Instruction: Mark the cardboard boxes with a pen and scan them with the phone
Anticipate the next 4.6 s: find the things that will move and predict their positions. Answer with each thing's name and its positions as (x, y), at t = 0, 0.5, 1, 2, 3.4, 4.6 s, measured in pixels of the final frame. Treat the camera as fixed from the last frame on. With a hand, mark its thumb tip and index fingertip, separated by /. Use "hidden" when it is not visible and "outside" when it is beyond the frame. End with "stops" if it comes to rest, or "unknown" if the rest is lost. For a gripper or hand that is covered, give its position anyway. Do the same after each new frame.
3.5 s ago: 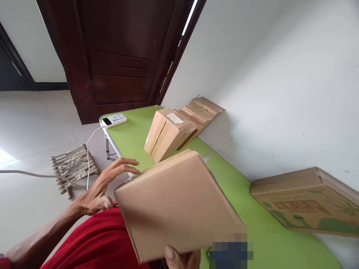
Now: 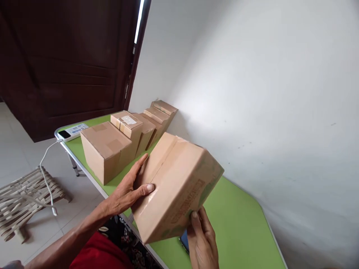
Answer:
cardboard box with green print: (177, 187) (174, 192) (163, 186) (162, 183) (168, 202) (174, 183)
left hand: (153, 186)/(148, 156) (148, 223)/(152, 186) (135, 194)/(134, 166) (148, 147)/(157, 147) (171, 180)/(177, 165) (171, 173)/(170, 145)

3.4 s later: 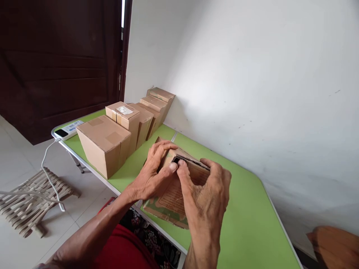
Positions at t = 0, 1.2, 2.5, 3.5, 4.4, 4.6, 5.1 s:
cardboard box with green print: (174, 187) (178, 168) (180, 173) (179, 171) (179, 171) (180, 176) (159, 164)
black and clear pen: hidden (207, 167) (242, 182) hidden hidden hidden hidden
smartphone in clear case: (197, 214) (197, 214) (197, 214) (197, 214) (223, 221) (243, 211) (175, 175)
left hand: (175, 166)/(179, 150) (175, 158)/(171, 131) (179, 167)/(174, 137) (174, 161)/(170, 134) (175, 165)/(171, 136) (177, 170)/(172, 138) (171, 174)/(170, 137)
right hand: (182, 160)/(198, 159) (198, 169)/(198, 177) (205, 158)/(204, 161) (193, 184)/(198, 187) (223, 223)/(219, 213) (243, 221)/(233, 200) (176, 192)/(175, 169)

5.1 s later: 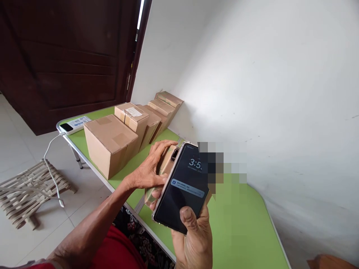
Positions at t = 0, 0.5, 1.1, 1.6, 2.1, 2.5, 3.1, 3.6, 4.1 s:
cardboard box with green print: (165, 172) (178, 180) (179, 177) (177, 185) (153, 175) (245, 169) (245, 163) (244, 155) (239, 156)
smartphone in clear case: (185, 188) (219, 212) (204, 224) stops
left hand: (179, 184)/(178, 145) (179, 174)/(177, 143) (172, 166)/(169, 138) (168, 176)/(166, 144) (140, 179)/(141, 150) (210, 178)/(203, 149) (214, 171)/(213, 156) (219, 166)/(211, 154) (202, 168)/(205, 141)
right hand: (182, 204)/(180, 178) (221, 223)/(208, 204) (204, 221)/(203, 223) (205, 228)/(209, 236) (172, 186)/(151, 178) (234, 192)/(236, 180) (231, 178)/(241, 175) (233, 171)/(239, 176) unknown

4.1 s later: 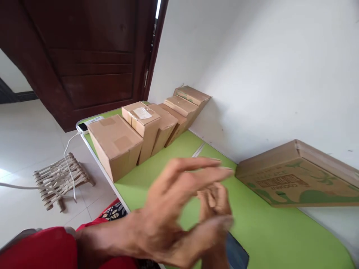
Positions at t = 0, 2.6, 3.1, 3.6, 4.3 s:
plain cardboard box: (115, 146) (192, 217) (186, 212) (181, 205) (191, 205)
left hand: (225, 217)/(236, 172) (194, 212)/(203, 177) (200, 188)/(205, 174) (198, 199)/(205, 174) (191, 197)/(197, 166)

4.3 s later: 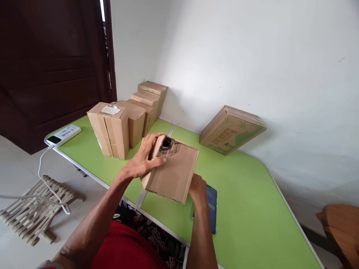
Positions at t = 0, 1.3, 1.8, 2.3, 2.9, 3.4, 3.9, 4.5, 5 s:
plain cardboard box: (171, 170) (168, 176) (168, 173) (170, 173) (166, 173) (164, 174) (146, 168) (147, 172) (165, 175)
smartphone in clear case: (210, 209) (210, 209) (210, 209) (210, 209) (202, 203) (219, 210) (163, 170) (170, 177) (224, 204)
left hand: (166, 159)/(166, 138) (171, 166)/(170, 143) (166, 164)/(166, 141) (165, 164)/(166, 141) (165, 164)/(166, 141) (163, 163)/(163, 141) (161, 163)/(163, 142) (164, 162)/(166, 143) (161, 164)/(162, 142)
right hand: (184, 167)/(188, 176) (201, 156)/(200, 160) (191, 162)/(193, 173) unknown

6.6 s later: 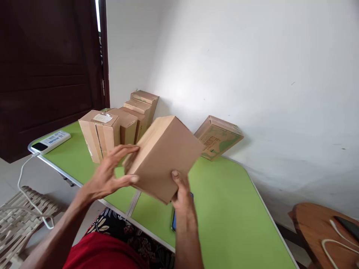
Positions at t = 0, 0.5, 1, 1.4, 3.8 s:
plain cardboard box: (165, 159) (232, 163) (220, 152) (209, 152) (209, 152)
taped cardboard box with white label: (100, 134) (100, 134) (100, 134) (100, 134) (153, 197)
left hand: (138, 176)/(140, 149) (206, 170)/(206, 159) (202, 161)/(198, 157) (170, 149)/(171, 142) (142, 177)/(142, 164)
right hand: (173, 171)/(169, 161) (223, 176)/(234, 169) (215, 166)/(219, 168) (182, 167)/(186, 165) unknown

